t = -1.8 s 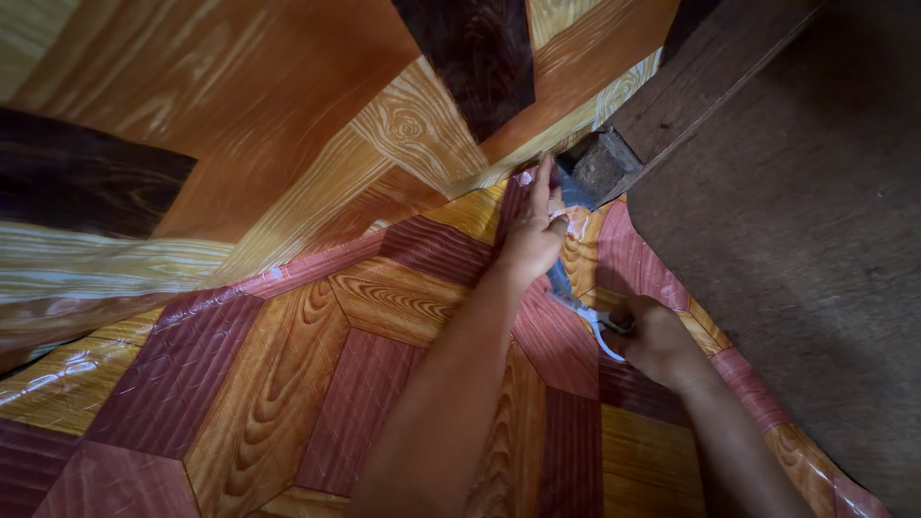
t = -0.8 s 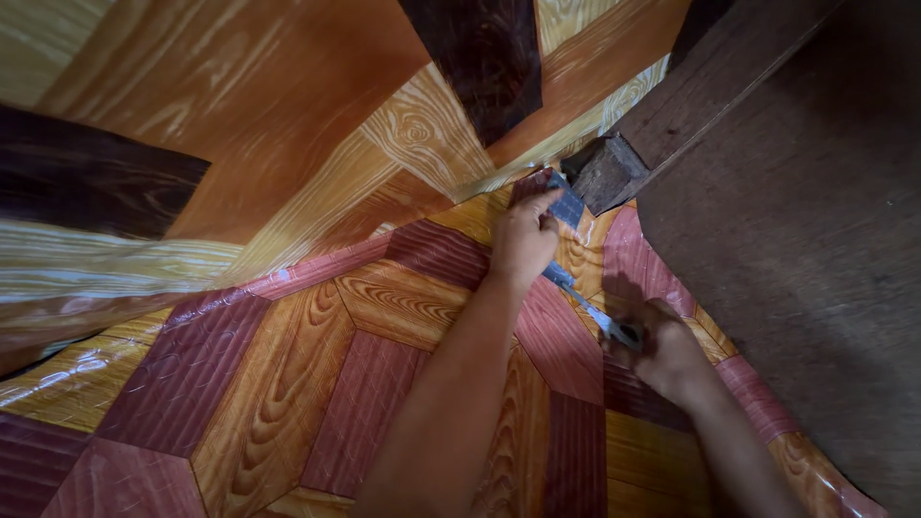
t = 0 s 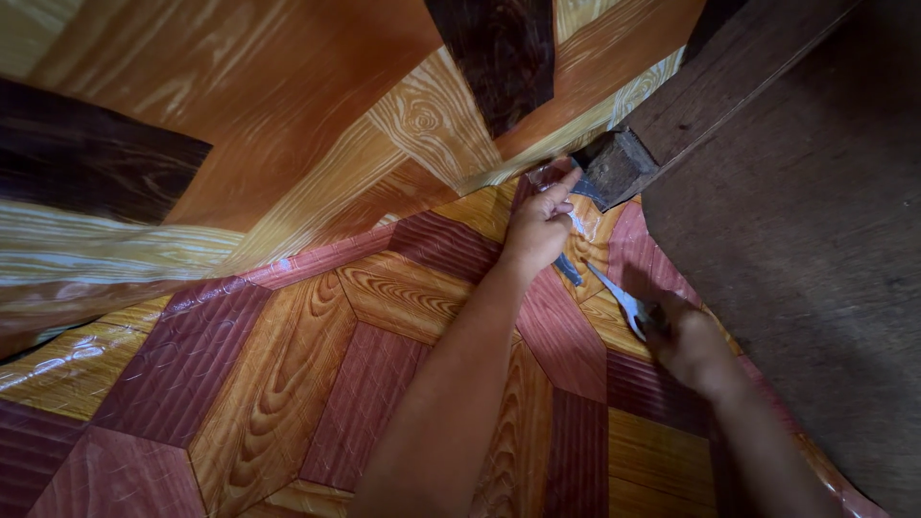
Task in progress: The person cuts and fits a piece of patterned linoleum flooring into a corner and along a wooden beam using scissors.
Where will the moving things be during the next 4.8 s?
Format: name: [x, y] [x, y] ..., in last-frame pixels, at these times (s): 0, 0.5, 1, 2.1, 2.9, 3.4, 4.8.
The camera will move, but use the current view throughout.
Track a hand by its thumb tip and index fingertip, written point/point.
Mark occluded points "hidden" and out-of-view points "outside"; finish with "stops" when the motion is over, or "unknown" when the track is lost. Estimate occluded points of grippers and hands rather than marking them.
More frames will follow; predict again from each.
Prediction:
white-handled scissors: [625, 299] [629, 246] [624, 239] [605, 232] [604, 232] [613, 256] [619, 251]
left hand: [564, 218]/[578, 170] [563, 209]/[577, 169] [562, 208]/[578, 170] [567, 211]/[580, 169] [571, 222]/[550, 146] [563, 247]/[558, 172] [560, 214]/[565, 150]
right hand: [649, 331]/[650, 302] [642, 274]/[663, 253] [636, 261]/[650, 236] [612, 254]/[625, 233] [610, 249]/[622, 228] [621, 281]/[634, 262] [626, 272]/[641, 256]

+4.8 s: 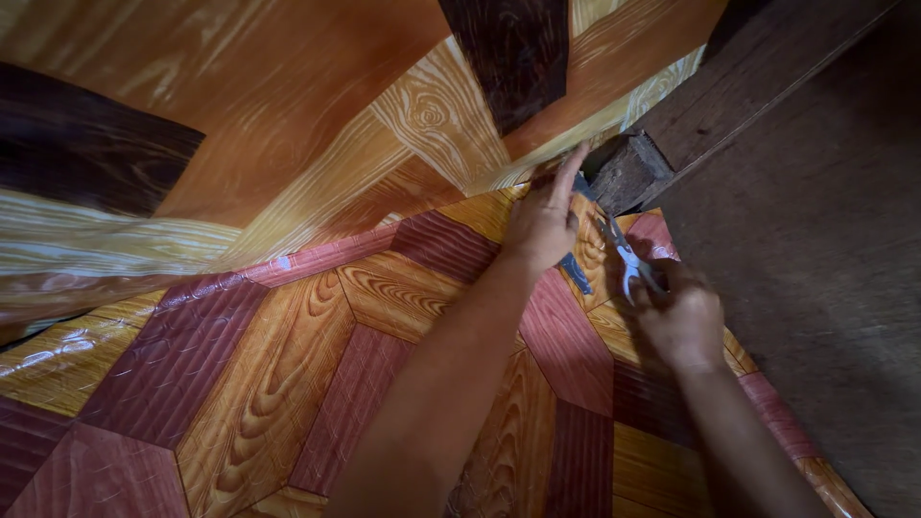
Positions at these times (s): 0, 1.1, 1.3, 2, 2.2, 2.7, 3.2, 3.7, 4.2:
white-handled scissors: [629, 259] [582, 278] [578, 276] [574, 262] [575, 262] [574, 262] [577, 256] [577, 249] [579, 245]
left hand: [568, 219]/[575, 152] [571, 220]/[556, 164] [570, 213]/[547, 159] [572, 215]/[545, 162] [571, 216]/[545, 162] [569, 214]/[547, 163] [569, 213]/[545, 168] [568, 216]/[545, 171] [569, 219]/[548, 177]
right hand: [636, 282]/[652, 265] [583, 287]/[563, 288] [585, 288]/[566, 289] [577, 272]/[557, 274] [576, 271]/[562, 275] [579, 267]/[569, 277] [580, 251]/[566, 277] [582, 246]/[570, 268] [581, 238]/[571, 264]

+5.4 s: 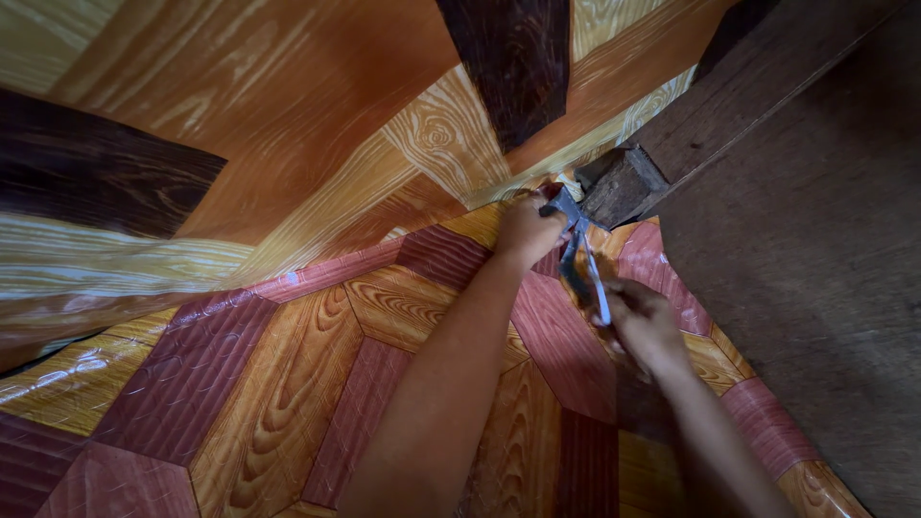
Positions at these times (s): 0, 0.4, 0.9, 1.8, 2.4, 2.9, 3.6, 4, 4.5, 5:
white-handled scissors: [594, 278] [646, 279] [627, 246] [608, 236] [600, 229] [599, 227] [598, 228] [606, 244] [607, 311] [607, 311]
left hand: [562, 215]/[560, 210] [556, 209]/[552, 195] [555, 210]/[547, 200] [555, 207]/[546, 197] [555, 209]/[549, 201] [556, 207]/[550, 203] [556, 210]/[549, 198] [554, 209]/[546, 195] [558, 210]/[552, 206] [578, 214]/[561, 209]
right hand: [608, 298]/[599, 295] [652, 312]/[667, 287] [635, 271]/[643, 250] [618, 262]/[624, 235] [610, 257]/[622, 231] [608, 254]/[622, 229] [607, 254]/[619, 229] [624, 276]/[632, 253] [606, 244]/[610, 245] [592, 230]/[587, 233]

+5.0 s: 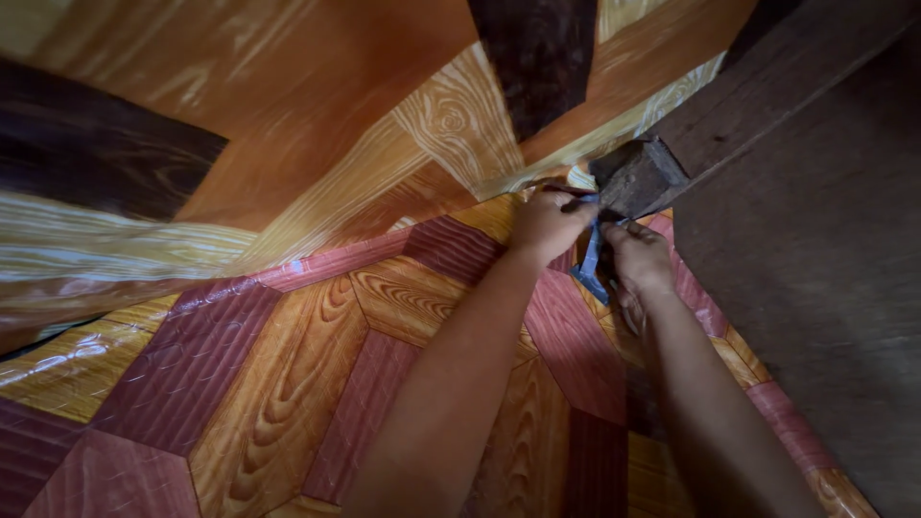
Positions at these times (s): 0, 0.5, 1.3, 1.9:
left hand: [592, 208]/[574, 203] [589, 195]/[586, 195] [588, 185]/[574, 160] [578, 181]/[564, 161]
right hand: [607, 225]/[601, 228] [615, 235]/[603, 239] [580, 205]/[590, 163] [555, 241]/[568, 185]

